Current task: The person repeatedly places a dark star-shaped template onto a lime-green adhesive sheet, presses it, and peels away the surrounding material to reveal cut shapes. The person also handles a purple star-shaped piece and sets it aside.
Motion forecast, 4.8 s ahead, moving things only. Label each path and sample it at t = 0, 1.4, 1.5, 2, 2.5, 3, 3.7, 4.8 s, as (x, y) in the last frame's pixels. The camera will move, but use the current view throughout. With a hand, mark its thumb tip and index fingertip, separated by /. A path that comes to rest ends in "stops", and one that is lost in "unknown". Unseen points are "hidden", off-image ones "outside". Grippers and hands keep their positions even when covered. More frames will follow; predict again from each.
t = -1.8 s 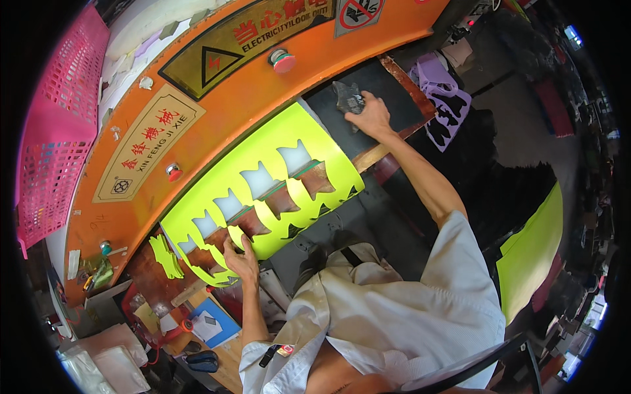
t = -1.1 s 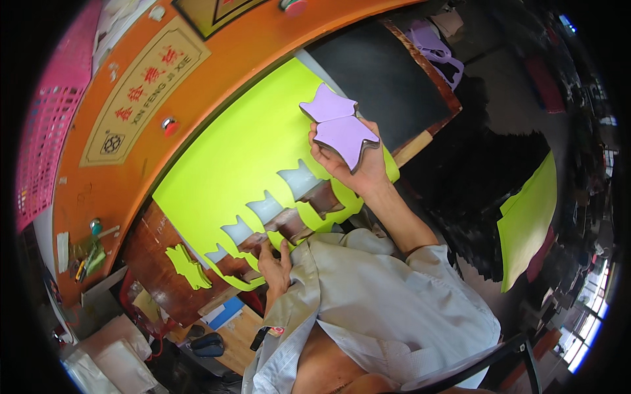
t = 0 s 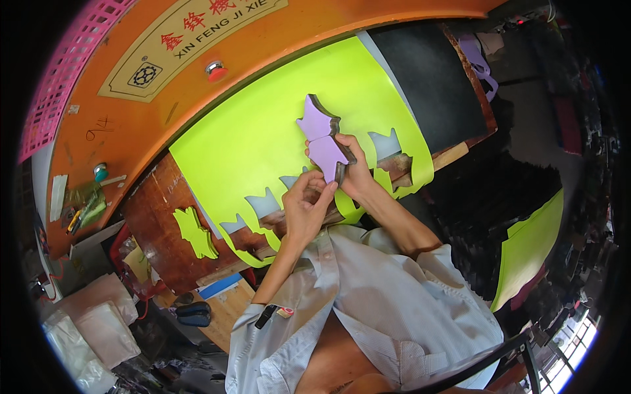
dark star-shaped cutting die with purple underside: (323, 138) (329, 127) (330, 127) (332, 127) (331, 128) (327, 125) (321, 126) (331, 133)
left hand: (330, 186)/(321, 178) (326, 163)/(325, 156) (328, 162)/(329, 156) (336, 163)/(336, 157) (340, 172)/(340, 164) (341, 179)/(339, 170) (328, 179)/(328, 171) (335, 178)/(342, 182)
right hand: (340, 133)/(313, 135) (349, 123)/(317, 124) (351, 122)/(319, 125) (357, 123)/(321, 126) (358, 125)/(320, 129) (358, 116)/(310, 118) (345, 119)/(302, 119) (346, 131)/(316, 134)

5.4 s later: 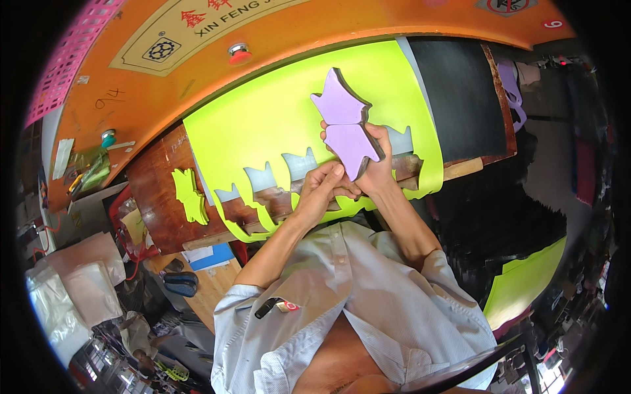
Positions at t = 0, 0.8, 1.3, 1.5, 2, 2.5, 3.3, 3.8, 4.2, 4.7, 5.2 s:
dark star-shaped cutting die with purple underside: (346, 123) (281, 122) (216, 131) (219, 122) (219, 122) (219, 122) (219, 122) (219, 122) (219, 122) (219, 122) (225, 65)
large lime-green sheet: (301, 133) (309, 141) (299, 133) (308, 130) (316, 129) (322, 117) (319, 90) (319, 90) (319, 90) (303, 81) (302, 66)
left hand: (342, 166)/(351, 173) (261, 214)/(254, 208) (242, 215)/(234, 211) (229, 204)/(232, 203) (206, 176)/(211, 184) (300, 193)/(289, 178) (385, 123)/(374, 113) (375, 110)/(363, 102) (349, 112)/(337, 105) (290, 147)/(278, 144) (223, 162)/(223, 160)
right hand: (368, 124)/(331, 116) (292, 147)/(299, 120) (226, 148)/(232, 122) (290, 122)/(300, 101) (422, 151)/(433, 164) (456, 129)/(455, 129) (550, 42)/(549, 45) (549, 37)/(546, 38) (548, 35)/(545, 37) (409, 21)/(408, 17) (227, 93)/(231, 54)

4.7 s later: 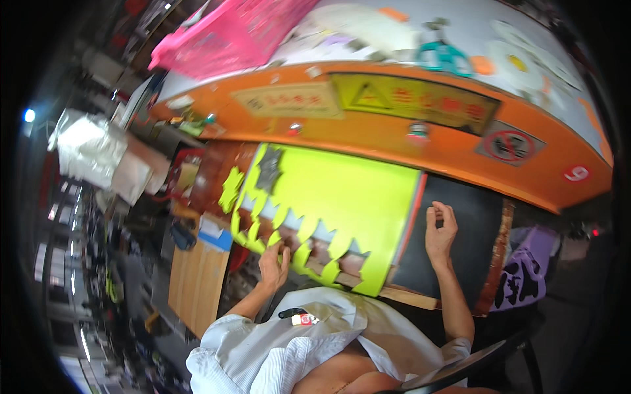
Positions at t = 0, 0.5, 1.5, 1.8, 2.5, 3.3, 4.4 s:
dark star-shaped cutting die with purple underside: (269, 168) (287, 163) (298, 167) (298, 167) (298, 167) (298, 167) (307, 208)
large lime-green sheet: (325, 212) (330, 201) (337, 191) (334, 193) (318, 209) (309, 223) (314, 235)
sliding wooden press table with cutting mats: (340, 251) (340, 251) (330, 227) (333, 223) (327, 222) (309, 241) (288, 262)
left hand: (283, 251)/(278, 243) (248, 224)/(249, 222) (256, 222)/(255, 223) (257, 207)/(256, 209) (254, 197)/(254, 201) (248, 222)/(249, 221) (260, 274)/(259, 268)
right hand: (430, 210)/(433, 204) (273, 186)/(291, 159) (280, 186)/(296, 170) (369, 193)/(375, 194) (335, 235)/(338, 231) (296, 244)/(301, 237) (274, 227)/(284, 208)

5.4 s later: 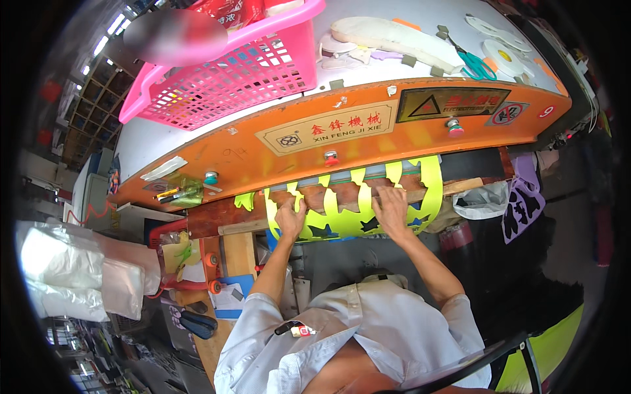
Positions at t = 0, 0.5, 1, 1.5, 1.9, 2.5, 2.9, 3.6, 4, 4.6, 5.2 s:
dark star-shaped cutting die with purple underside: hidden hidden (317, 209) (349, 215) (348, 189) hidden hidden (349, 221) (381, 229) (385, 215) (385, 215)
large lime-green sheet: (355, 189) (351, 196) (358, 223) (354, 227) (356, 212) (360, 204) (359, 210) (363, 235) (357, 238) (358, 230) (361, 213)
sliding wooden press table with cutting mats: (350, 195) (347, 215) (344, 260) (344, 260) (349, 245) (367, 215) (362, 221) (358, 275) (358, 275) (363, 263) (378, 224)
left hand: (302, 201)/(297, 203) (307, 212)/(302, 214) (317, 282)/(313, 281) (318, 295)/(314, 295) (312, 255)/(307, 253) (305, 216)/(299, 222) (306, 214)/(297, 215) (315, 293)/(312, 294) (312, 311)/(311, 312) (311, 263)/(306, 264) (303, 218)/(297, 226)
right hand: (377, 199)/(379, 190) (378, 213)/(377, 208) (312, 231)/(321, 207) (346, 237)/(355, 213) (363, 194)/(377, 180) (411, 207)/(415, 200) (402, 211)/(405, 204) (342, 240)/(354, 218) (380, 250)/(387, 230) (443, 196)/(447, 196) (407, 213)/(413, 204)

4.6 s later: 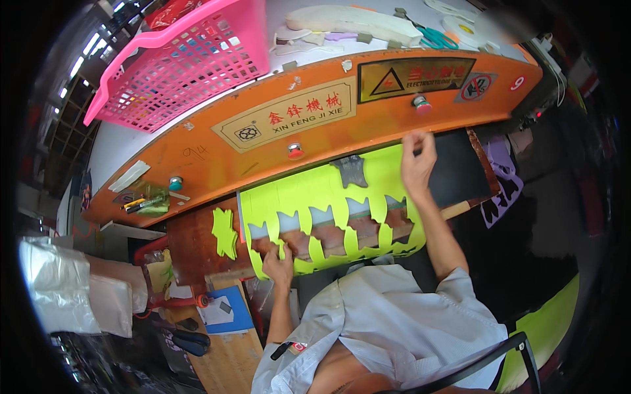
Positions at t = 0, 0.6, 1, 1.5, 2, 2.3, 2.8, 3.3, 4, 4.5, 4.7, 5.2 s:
dark star-shaped cutting die with purple underside: (350, 170) (350, 170) (350, 170) (350, 170) (391, 177) (382, 173) hidden hidden (389, 167) (402, 226) (437, 217) (454, 210)
large lime-green sheet: (330, 205) (326, 184) (328, 183) (334, 207) (332, 227) (331, 210) (333, 204) (332, 193) (339, 207) (340, 235) (340, 238) (347, 241)
sliding wooden press table with cutting mats: (335, 229) (343, 178) (331, 187) (340, 237) (341, 221) (341, 221) (350, 227) (354, 192) (346, 232) (354, 279) stops
left hand: (284, 245)/(279, 247) (271, 195)/(265, 206) (272, 191)/(267, 201) (289, 260)/(284, 260) (290, 301)/(287, 302) (290, 276)/(287, 279) (284, 230)/(279, 238) (273, 204)/(267, 215) (285, 243)/(282, 245) (354, 306)/(350, 301) (349, 306)/(348, 311) (349, 314)/(344, 324)
right hand: (405, 136)/(410, 137) (376, 174)/(381, 164) (365, 175)/(370, 169) (352, 197)/(367, 171) (393, 204)/(402, 183) (383, 195)/(392, 175) (424, 136)/(428, 139) (373, 189)/(382, 179) (386, 226)/(391, 221) (398, 238)/(410, 217) (434, 225)/(443, 214) (431, 260)/(434, 261)

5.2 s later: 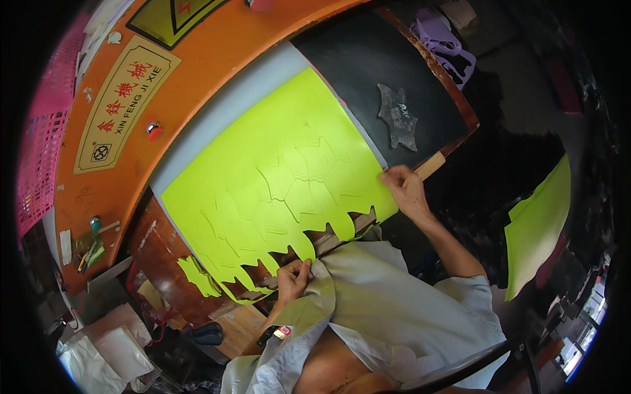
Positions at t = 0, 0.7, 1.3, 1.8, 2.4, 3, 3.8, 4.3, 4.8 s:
large lime-green sheet: (279, 182) (279, 172) (277, 169) (276, 167) (266, 173) (250, 174) stops
lime-green star-shaped cutout: (330, 169) (330, 169) (330, 169) (324, 158) (245, 149) (262, 156) (307, 178) (313, 161) (314, 162)
left hand: (310, 262)/(310, 274) (346, 204)/(356, 174) (348, 201)/(348, 183) (340, 197)/(334, 189) (215, 138)/(227, 149) (284, 155)/(277, 142) (287, 190)/(298, 171) (279, 124)/(274, 102) (284, 125)/(277, 104)
right hand: (381, 175)/(387, 172) (360, 176)/(356, 175) (348, 169)/(347, 176) (346, 165)/(352, 174) (352, 163)/(365, 162) (287, 162)/(287, 143) (301, 122)/(300, 143) (289, 149)/(292, 142) (292, 154)/(299, 143)

